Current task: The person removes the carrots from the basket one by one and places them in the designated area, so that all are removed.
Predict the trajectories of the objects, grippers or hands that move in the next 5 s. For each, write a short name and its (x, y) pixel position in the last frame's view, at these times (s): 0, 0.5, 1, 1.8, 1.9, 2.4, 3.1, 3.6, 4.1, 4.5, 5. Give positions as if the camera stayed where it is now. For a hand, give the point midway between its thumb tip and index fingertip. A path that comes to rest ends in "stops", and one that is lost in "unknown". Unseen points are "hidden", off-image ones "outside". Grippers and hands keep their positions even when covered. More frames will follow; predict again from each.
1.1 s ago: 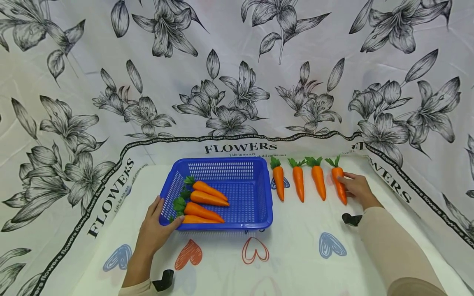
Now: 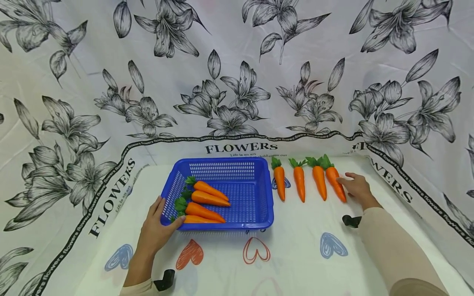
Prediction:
right hand: (339, 177) (339, 181) (340, 181) (343, 180) (345, 179) (355, 173) (354, 160) (347, 156) (330, 159) (310, 157) (274, 149)

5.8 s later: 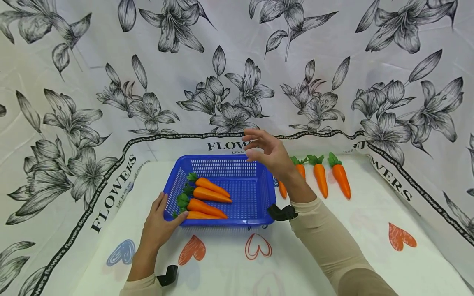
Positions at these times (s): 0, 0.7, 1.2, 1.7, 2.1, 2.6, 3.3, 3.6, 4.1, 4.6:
orange carrot with green leaves: (209, 185) (209, 185) (209, 185) (209, 185) (209, 185) (208, 186) (209, 187) (210, 185) (207, 178) (208, 167)
right hand: (241, 142) (219, 145) (208, 153) (203, 161) (200, 175) (200, 182) (201, 187) (203, 185) (200, 176) (202, 164)

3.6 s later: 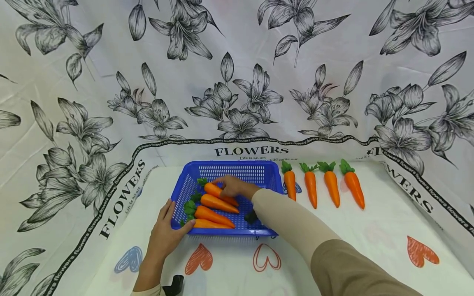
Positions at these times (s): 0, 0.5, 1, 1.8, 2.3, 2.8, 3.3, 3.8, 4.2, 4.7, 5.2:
orange carrot with green leaves: (217, 192) (213, 184) (215, 175) (223, 172) (234, 179) (253, 186) (276, 193) (294, 196) (306, 198) (309, 208) (308, 219)
right hand: (210, 191) (207, 182) (209, 170) (221, 166) (234, 171) (255, 179) (278, 186) (298, 190) (308, 192) (311, 203) (309, 213)

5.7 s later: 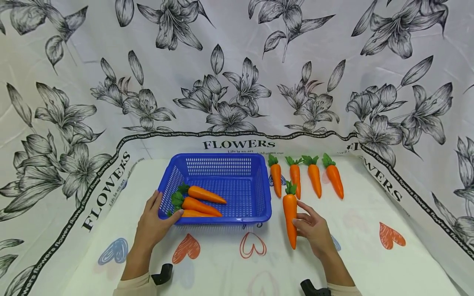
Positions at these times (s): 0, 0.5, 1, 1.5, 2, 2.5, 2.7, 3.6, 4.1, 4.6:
orange carrot with green leaves: (290, 215) (291, 219) (287, 221) (288, 225) (289, 226) (289, 227) (288, 227) (283, 230) stops
right hand: (291, 211) (288, 216) (285, 220) (284, 222) (284, 222) (284, 222) (284, 222) (290, 217) (295, 206) (297, 199)

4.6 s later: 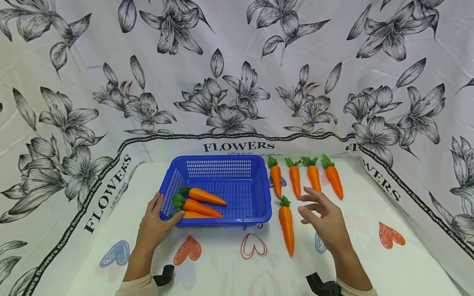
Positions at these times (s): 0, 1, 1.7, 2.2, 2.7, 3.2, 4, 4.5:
right hand: (296, 198) (287, 188) (267, 183) (253, 177) (237, 169) (219, 161) (199, 158) (193, 163)

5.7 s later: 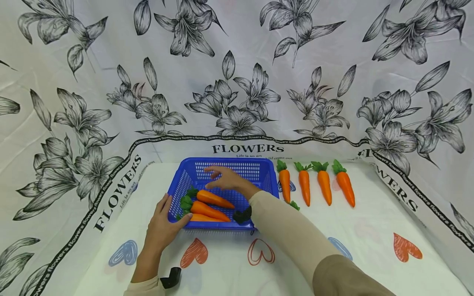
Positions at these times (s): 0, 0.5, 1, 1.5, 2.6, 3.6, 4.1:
orange carrot with green leaves: (210, 198) (210, 198) (212, 198) (212, 199) (211, 198) (208, 184) (207, 174)
right hand: (198, 180) (200, 190) (203, 194) (203, 198) (205, 198) (201, 183) (202, 172)

